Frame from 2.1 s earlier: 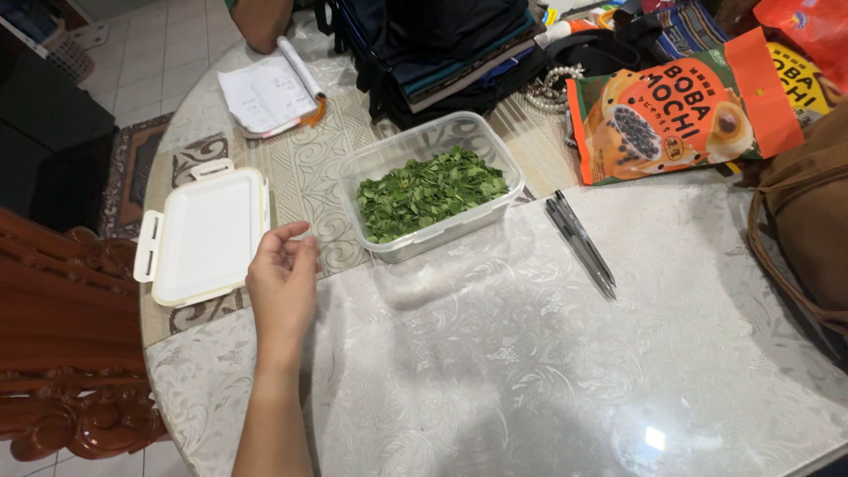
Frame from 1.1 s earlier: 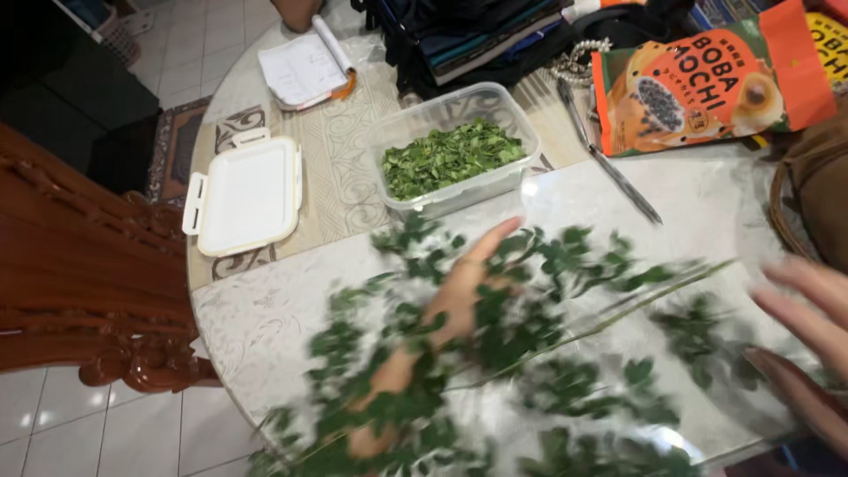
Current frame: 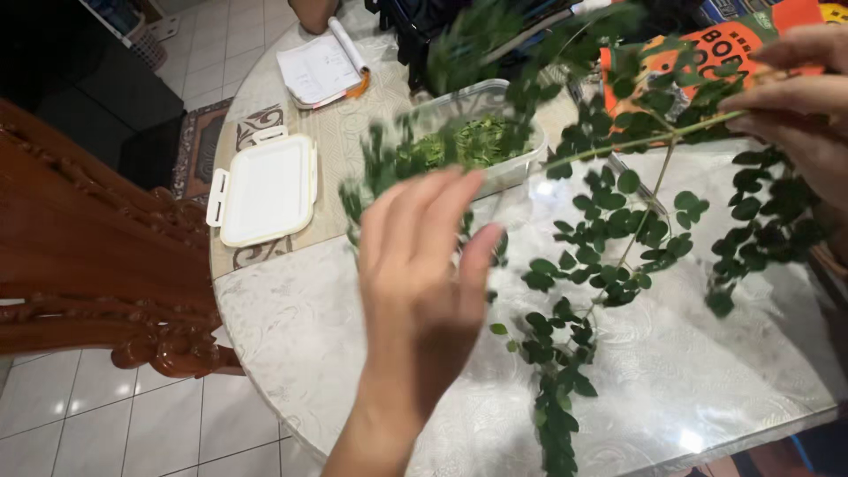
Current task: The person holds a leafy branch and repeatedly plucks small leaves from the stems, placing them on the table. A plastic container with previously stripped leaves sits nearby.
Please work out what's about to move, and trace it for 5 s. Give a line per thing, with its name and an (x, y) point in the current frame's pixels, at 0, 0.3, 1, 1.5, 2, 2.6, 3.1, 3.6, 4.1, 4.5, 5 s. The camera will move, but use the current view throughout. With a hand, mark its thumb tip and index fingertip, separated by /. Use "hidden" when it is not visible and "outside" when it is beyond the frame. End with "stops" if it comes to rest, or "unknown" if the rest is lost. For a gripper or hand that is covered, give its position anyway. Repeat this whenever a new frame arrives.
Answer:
leafy moringa branch: (590, 166) (590, 212) (654, 233) (705, 232) (696, 229) (669, 242) (694, 245) (697, 249) (674, 248) (664, 255) (679, 277)
small oval green leaf: hidden hidden hidden hidden hidden (553, 228) (538, 225) (505, 311) stops
left hand: (485, 233)/(468, 188) (575, 189)/(559, 123) (634, 234)/(623, 226) (540, 209)/(572, 186) (563, 221)/(573, 204) (551, 232)/(557, 222) (536, 234)/(547, 235) (508, 291)/(506, 289) (541, 274)/(537, 249) (531, 257)/(536, 253) (504, 255)/(506, 251)
right hand: (751, 111)/(749, 98) (720, 73)/(700, 63) (717, 60)/(693, 100) (656, 88)/(640, 94) (610, 89)/(593, 93) (617, 104)/(606, 96) (646, 82)/(637, 84) (625, 128)/(609, 123) (610, 151)/(599, 140) (608, 152)/(594, 143) (615, 171)/(638, 184)

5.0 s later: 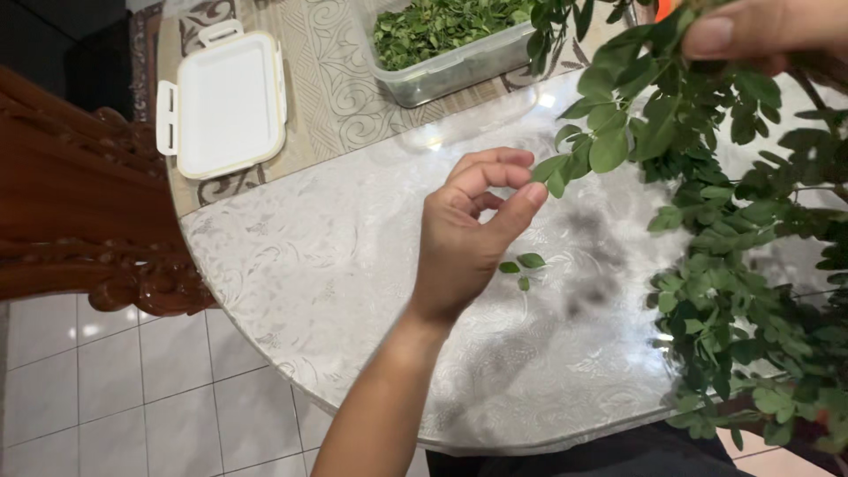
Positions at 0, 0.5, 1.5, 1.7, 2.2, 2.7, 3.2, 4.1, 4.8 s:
leafy moringa branch: (762, 205) (731, 200) (739, 216) (745, 223) (746, 222) (826, 236) (754, 242) (740, 219) (756, 215)
small oval green leaf: (543, 171) (528, 180) hidden hidden hidden hidden hidden hidden hidden
left hand: (538, 194)/(540, 187) (521, 198)/(515, 196) (528, 210)/(512, 216) (531, 213)/(511, 222) (575, 220)/(587, 192) (592, 216)/(606, 192) (420, 210)/(383, 147) (534, 173)/(524, 149) (561, 227)/(561, 221)
right hand: (693, 59)/(722, 76) (712, 94)/(729, 110) (693, 92)/(693, 111) (695, 88)/(692, 109) (712, 65)/(694, 88) (729, 103)/(719, 114) (645, 132)/(633, 141) (634, 122)/(622, 125) (657, 108)/(642, 111)

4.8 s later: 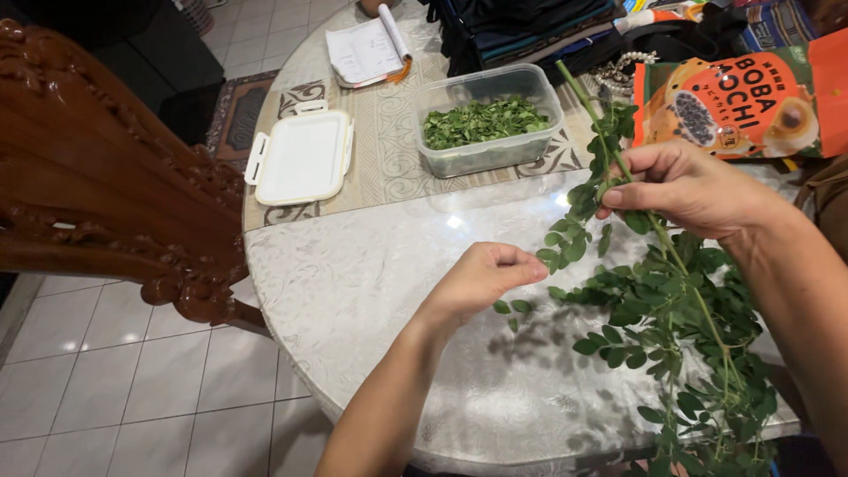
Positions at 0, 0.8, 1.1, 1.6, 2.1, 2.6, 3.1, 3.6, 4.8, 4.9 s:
leafy moringa branch: (676, 278) (680, 286) (672, 281) (670, 277) (676, 283) (685, 280) (692, 287) (687, 291) stops
left hand: (540, 272)/(542, 271) (539, 265)/(548, 260) (540, 265)/(547, 265) (526, 261)/(530, 264) (527, 260)/(527, 263) (532, 270)/(530, 271) (549, 280)/(551, 270) (555, 272)/(558, 271) (541, 261)/(544, 265) (536, 256)/(539, 260)
right hand: (609, 197)/(601, 198) (615, 195)/(605, 196) (617, 199)/(609, 201) (617, 204)/(610, 206) (612, 199)/(602, 201) (629, 186)/(619, 186) (630, 188)/(618, 190) (618, 196)/(604, 195) stops

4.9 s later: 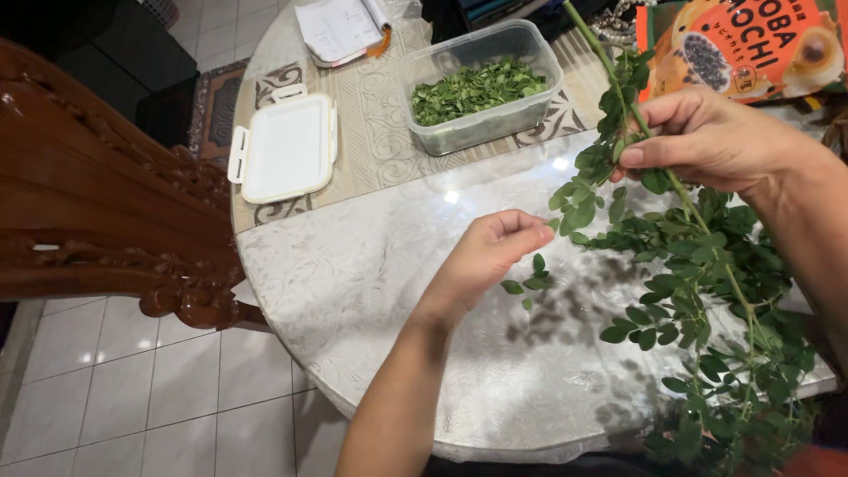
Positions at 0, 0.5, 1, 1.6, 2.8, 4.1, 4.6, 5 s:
leafy moringa branch: (709, 252) (708, 254) (703, 246) (701, 235) (685, 238) (679, 240) (693, 243) (696, 242)
small oval green leaf: hidden (550, 223) (546, 222) (528, 228) (497, 260) hidden hidden hidden
small oval green leaf: hidden hidden hidden hidden hidden (553, 216) (536, 219) (503, 268)
left hand: (548, 232)/(551, 235) (542, 228)/(546, 234) (537, 231)/(541, 230) (516, 237)/(518, 241) (520, 219)/(525, 218) (540, 220)/(542, 218) (530, 218)/(528, 223) (511, 217)/(517, 217)
right hand: (638, 158)/(620, 154) (637, 156)/(618, 153) (634, 154)/(621, 150) (641, 122)/(634, 118) (619, 139)/(613, 138) (614, 156)/(604, 153) (625, 142)/(617, 139) (633, 138)/(623, 133)

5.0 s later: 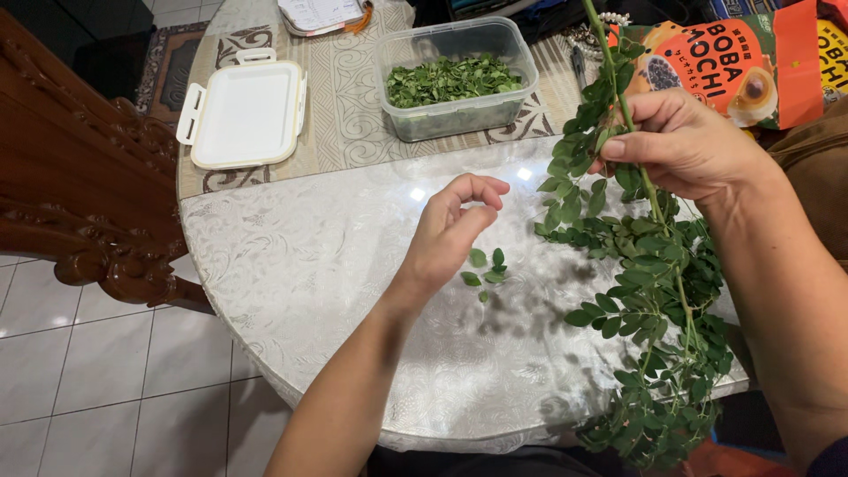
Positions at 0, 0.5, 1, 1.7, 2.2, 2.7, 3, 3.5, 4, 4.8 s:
leafy moringa branch: (660, 252) (669, 242) (671, 243) (654, 251) (645, 250) (645, 255) (647, 256) (644, 256) (641, 255) (648, 250)
small oval green leaf: hidden hidden hidden hidden hidden hidden (530, 212) (521, 215) (511, 217) (478, 261)
left hand: (491, 209)/(497, 210) (494, 196)/(498, 203) (519, 208)/(525, 201) (542, 233)/(544, 221) (531, 226)/(530, 233) (527, 224)/(527, 229) (517, 223)/(513, 230) (511, 223)/(506, 228) (502, 226)/(498, 230) (470, 267)/(458, 240)
right hand: (613, 147)/(604, 141) (642, 121)/(634, 116) (644, 121)/(638, 121) (611, 150)/(605, 141) (614, 156)/(608, 148) (614, 161)/(608, 153) (612, 165)/(603, 157) (602, 171)/(594, 162) stops

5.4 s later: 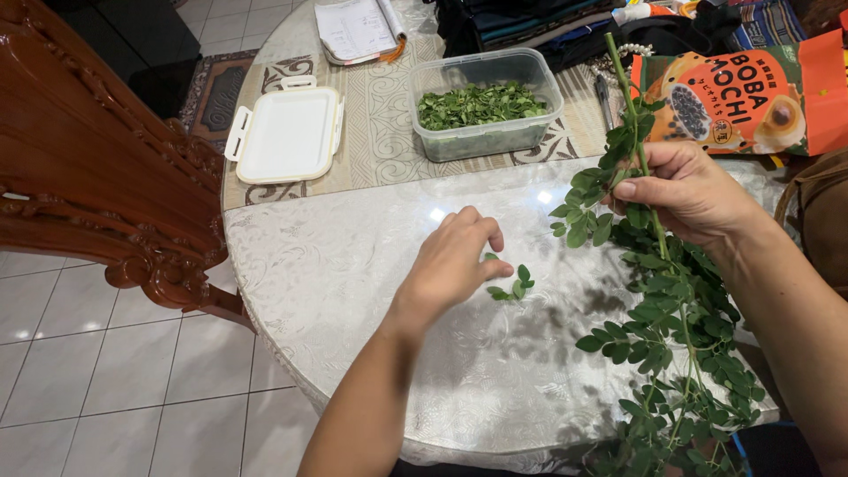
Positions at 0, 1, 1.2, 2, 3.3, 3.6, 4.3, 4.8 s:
small oval green leaf: hidden hidden hidden hidden (540, 231) (539, 229) (520, 237) hidden
left hand: (512, 276)/(496, 248) (504, 267)/(507, 245) (531, 255)/(525, 232) (544, 236)/(543, 233) (531, 231)/(526, 235) (528, 232)/(524, 235) (516, 234)/(517, 231) (526, 229)/(520, 232)
right hand: (623, 187)/(615, 180) (620, 193)/(611, 182) (615, 194)/(608, 184) (611, 198)/(603, 191) (607, 202)/(603, 199) (610, 201)/(606, 196) (624, 192)/(617, 185) (619, 194)/(611, 186)

